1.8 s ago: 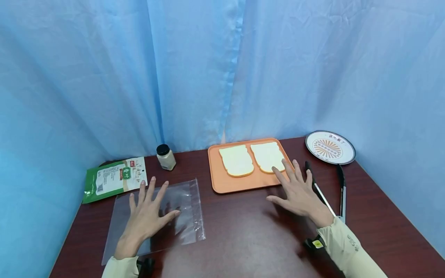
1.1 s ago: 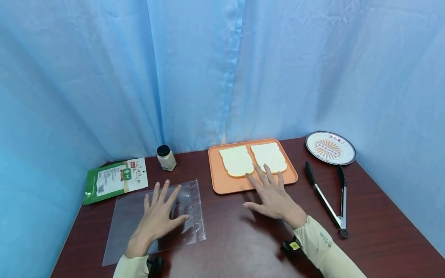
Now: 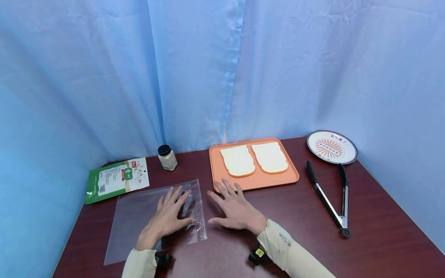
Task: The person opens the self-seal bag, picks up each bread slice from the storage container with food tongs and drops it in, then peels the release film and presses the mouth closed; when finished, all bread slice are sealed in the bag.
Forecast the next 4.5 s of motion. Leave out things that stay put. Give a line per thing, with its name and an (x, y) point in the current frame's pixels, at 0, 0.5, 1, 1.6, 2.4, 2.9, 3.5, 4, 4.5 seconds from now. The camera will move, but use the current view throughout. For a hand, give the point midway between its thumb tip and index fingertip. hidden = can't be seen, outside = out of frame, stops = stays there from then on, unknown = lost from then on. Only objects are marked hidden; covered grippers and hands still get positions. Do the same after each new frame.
right hand: (212, 204) (201, 205) (200, 208) (200, 207) (200, 206) stops

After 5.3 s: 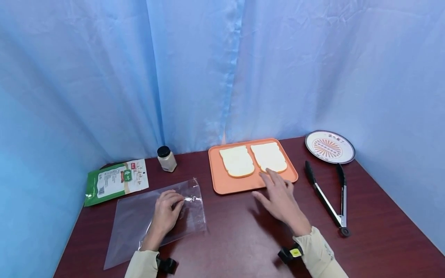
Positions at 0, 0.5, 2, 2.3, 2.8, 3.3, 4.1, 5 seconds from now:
metal tongs with black tips: (326, 200) (326, 200) (326, 199) (326, 199) (331, 197) (316, 196) (293, 195) (284, 190)
right hand: (259, 182) (297, 178) (335, 190) (336, 191) (340, 188) (323, 185) (297, 184) (290, 182)

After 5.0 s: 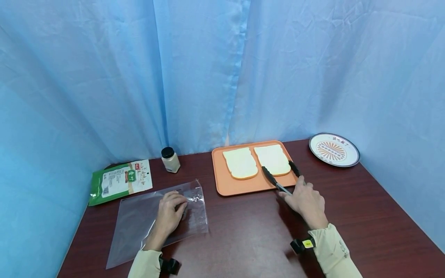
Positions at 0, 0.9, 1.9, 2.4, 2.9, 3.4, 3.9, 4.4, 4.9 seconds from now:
metal tongs with black tips: (287, 192) (292, 192) (296, 195) (290, 200) (280, 210) (273, 218) (268, 219) (262, 221) (258, 221)
white bread slice: (273, 159) (274, 156) (270, 155) (256, 161) (241, 178) (228, 192) (221, 199) (215, 204) (211, 207)
right hand: (294, 184) (297, 186) (300, 187) (295, 192) (286, 202) (277, 208) (270, 210) (265, 211) (261, 210)

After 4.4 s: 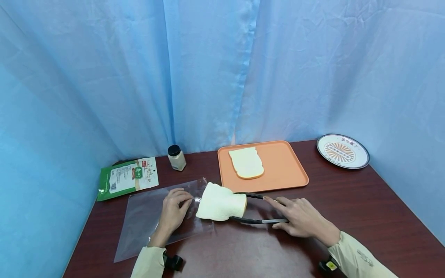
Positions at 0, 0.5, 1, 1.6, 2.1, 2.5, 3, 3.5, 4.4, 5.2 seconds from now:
metal tongs with black tips: (268, 222) (264, 222) (257, 221) (250, 220) (247, 221) (245, 221) (245, 220) (244, 220) (241, 220) (233, 220)
white bread slice: (220, 203) (216, 206) (210, 209) (203, 210) (200, 211) (198, 212) (198, 213) (198, 211) (195, 213) (187, 215)
right hand: (271, 211) (267, 211) (259, 210) (252, 210) (249, 210) (247, 210) (246, 210) (246, 210) (244, 208) (235, 209)

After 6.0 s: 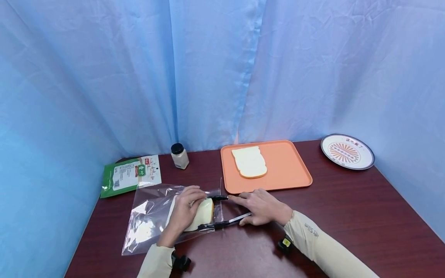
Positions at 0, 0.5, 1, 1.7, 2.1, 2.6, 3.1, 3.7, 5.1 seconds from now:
metal tongs with black tips: (234, 220) (233, 220) (232, 219) (235, 221) (233, 221) (228, 220) (228, 220) (228, 220) (218, 220)
white bread slice: (188, 213) (188, 212) (187, 211) (190, 214) (187, 215) (184, 213) (184, 210) (184, 211) (173, 212)
right hand: (236, 210) (236, 209) (235, 208) (238, 209) (236, 210) (232, 209) (232, 209) (232, 209) (222, 208)

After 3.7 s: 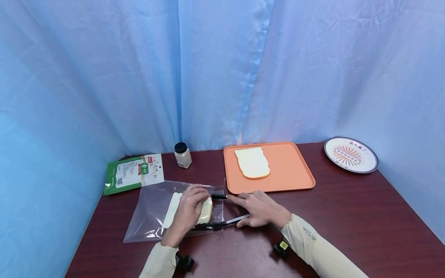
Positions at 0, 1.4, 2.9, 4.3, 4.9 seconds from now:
metal tongs with black tips: (231, 221) (220, 220) (229, 217) (269, 198) (264, 195)
white bread slice: (187, 210) (176, 212) stops
right hand: (235, 209) (224, 208) (234, 204) (278, 188) (276, 188)

